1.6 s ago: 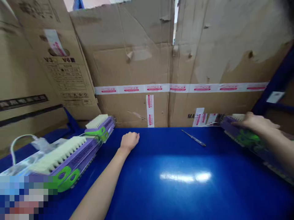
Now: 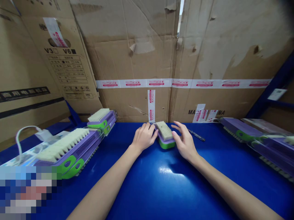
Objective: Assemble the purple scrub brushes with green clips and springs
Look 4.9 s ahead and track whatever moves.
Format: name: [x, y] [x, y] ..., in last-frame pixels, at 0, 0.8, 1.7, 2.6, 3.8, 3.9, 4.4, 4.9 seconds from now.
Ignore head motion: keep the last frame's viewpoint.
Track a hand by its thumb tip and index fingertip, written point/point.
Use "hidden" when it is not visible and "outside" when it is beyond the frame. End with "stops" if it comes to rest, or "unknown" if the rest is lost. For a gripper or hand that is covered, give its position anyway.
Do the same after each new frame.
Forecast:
purple scrub brush with white bristles: [164, 134] [158, 131] stops
left hand: [157, 130]/[154, 130] [148, 130]/[153, 126] [158, 136]/[160, 125] [157, 134]/[156, 125] [156, 134]/[155, 125] stops
right hand: [173, 132]/[173, 122] [172, 133]/[170, 124] [168, 138]/[163, 124] [168, 137]/[165, 125] [168, 136]/[165, 125] [168, 136]/[165, 124] [169, 136]/[166, 124] [170, 135]/[167, 124]

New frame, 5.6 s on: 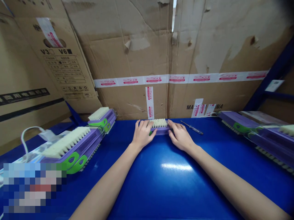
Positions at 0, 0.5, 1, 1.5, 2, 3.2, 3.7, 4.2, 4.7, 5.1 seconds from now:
purple scrub brush with white bristles: [158, 127] [158, 127] [158, 127] [158, 127] [158, 127] [155, 126] [151, 126] [157, 128] stops
left hand: [156, 129]/[154, 124] [156, 129]/[154, 123] [155, 129]/[153, 123] [155, 129]/[153, 123] [155, 129]/[153, 123] [194, 164]/[191, 145] [179, 147]/[177, 129] [159, 137]/[155, 119] [159, 140]/[152, 127] [160, 139]/[152, 125]
right hand: [170, 131]/[167, 120] [170, 131]/[167, 121] [169, 130]/[167, 121] [170, 130]/[167, 121] [170, 130]/[167, 121] [165, 133]/[166, 121] [166, 133]/[166, 121] [165, 137]/[163, 121] stops

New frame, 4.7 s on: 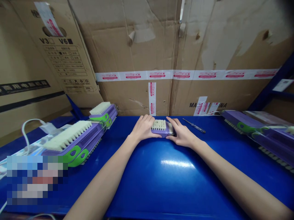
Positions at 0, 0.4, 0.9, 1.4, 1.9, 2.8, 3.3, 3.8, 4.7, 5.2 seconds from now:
purple scrub brush with white bristles: [158, 127] [158, 126] [153, 124] [154, 124] [151, 127] [152, 128] [153, 125] stops
clear plastic cap: [170, 128] [170, 128] [174, 125] stops
thin screwdriver: [194, 126] [194, 126] [194, 126] [194, 126] [194, 126] [190, 123] [189, 123] [188, 123] stops
left hand: [161, 137]/[154, 124] [161, 136]/[154, 122] [157, 132]/[150, 116] [157, 127]/[149, 120] [156, 126]/[147, 122] [157, 128]/[147, 124] [158, 128]/[149, 122] [157, 130]/[149, 121] [158, 130]/[150, 121] [157, 126]/[148, 121]
right hand: [167, 137]/[166, 116] [167, 135]/[167, 118] [171, 129]/[175, 116] [173, 127]/[176, 117] [187, 120]/[191, 116] [193, 126]/[191, 119] [191, 125]/[189, 119] [191, 125]/[188, 119] stops

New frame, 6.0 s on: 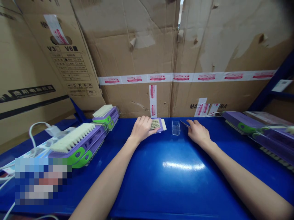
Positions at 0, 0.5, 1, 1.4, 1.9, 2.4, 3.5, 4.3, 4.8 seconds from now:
purple scrub brush with white bristles: [154, 125] [155, 126] [156, 126] [154, 125] [153, 125] [152, 125] [150, 124] [146, 126] [145, 125]
thin screwdriver: [188, 125] [187, 125] [187, 125] [184, 121] [181, 121] [180, 124] [179, 124] [173, 126] [173, 128]
left hand: [159, 128]/[150, 124] [160, 131]/[152, 125] [159, 132]/[156, 121] [156, 131]/[154, 124] [162, 135]/[154, 128] [161, 133]/[153, 128] [165, 135]/[164, 120] [164, 129]/[160, 119] [161, 128]/[159, 119]
right hand: [190, 127]/[187, 121] [189, 127]/[187, 121] [189, 127]/[187, 121] [185, 123]/[183, 118] [185, 123]/[180, 118] [186, 125]/[179, 121] [183, 125]/[178, 123] [177, 128]/[172, 125] [176, 129]/[170, 128]

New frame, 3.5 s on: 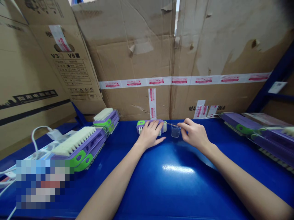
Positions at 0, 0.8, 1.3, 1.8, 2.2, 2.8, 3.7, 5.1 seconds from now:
purple scrub brush with white bristles: [150, 127] [145, 129] [145, 128] [144, 128] [145, 128] [143, 129] [142, 129] [139, 130]
small green brush insert with white bristles: [164, 127] [162, 128] [161, 128] [160, 129] [160, 128] [159, 129] [159, 129] [157, 127]
thin screwdriver: [178, 126] [173, 128] [172, 130] [172, 131] [171, 132] [170, 133] [169, 133] [174, 126]
left hand: [165, 137]/[164, 123] [163, 131]/[159, 122] [161, 130]/[159, 122] [160, 131]/[159, 123] [161, 130]/[159, 123] [160, 130]/[160, 124] [160, 129]/[159, 125] [161, 127]/[157, 125]
right hand: [182, 127]/[177, 125] [176, 131]/[172, 128] [175, 131]/[170, 130] [176, 132]/[170, 132] [174, 135]/[167, 131] [173, 136]/[166, 131] [173, 136]/[166, 132] [176, 128]/[175, 119]

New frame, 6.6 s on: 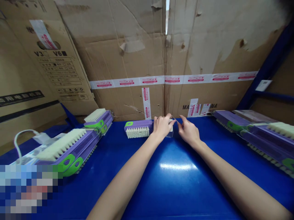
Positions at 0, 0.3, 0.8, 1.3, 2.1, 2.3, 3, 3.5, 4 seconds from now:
purple scrub brush with white bristles: [138, 129] [138, 129] [138, 129] [138, 129] [137, 129] [138, 128] [141, 126] [142, 126] [150, 127]
clear plastic cap: [170, 132] [170, 132] [170, 132] [170, 132] [173, 131] [174, 129] [182, 126] stops
small green brush insert with white bristles: [170, 125] [170, 128] [169, 131] [170, 131] [173, 131] [174, 128] [182, 126] stops
thin screwdriver: [178, 123] [178, 123] [178, 124] [178, 124] [174, 121] [171, 126] [179, 124] [169, 130] [172, 130]
left hand: [175, 121]/[171, 119] [174, 125]/[170, 123] [176, 141]/[171, 125] [175, 139]/[167, 129] [162, 125]/[159, 125] [152, 125]/[148, 123] [151, 131]/[151, 121] [152, 132]/[152, 121] [157, 137]/[160, 125]
right hand: [178, 122]/[180, 116] [179, 123]/[179, 116] [178, 124]/[179, 116] [179, 125]/[179, 117] [173, 124]/[174, 118] [169, 129]/[171, 122] [178, 126]/[180, 124] [171, 131]/[169, 125] [174, 133]/[172, 125]

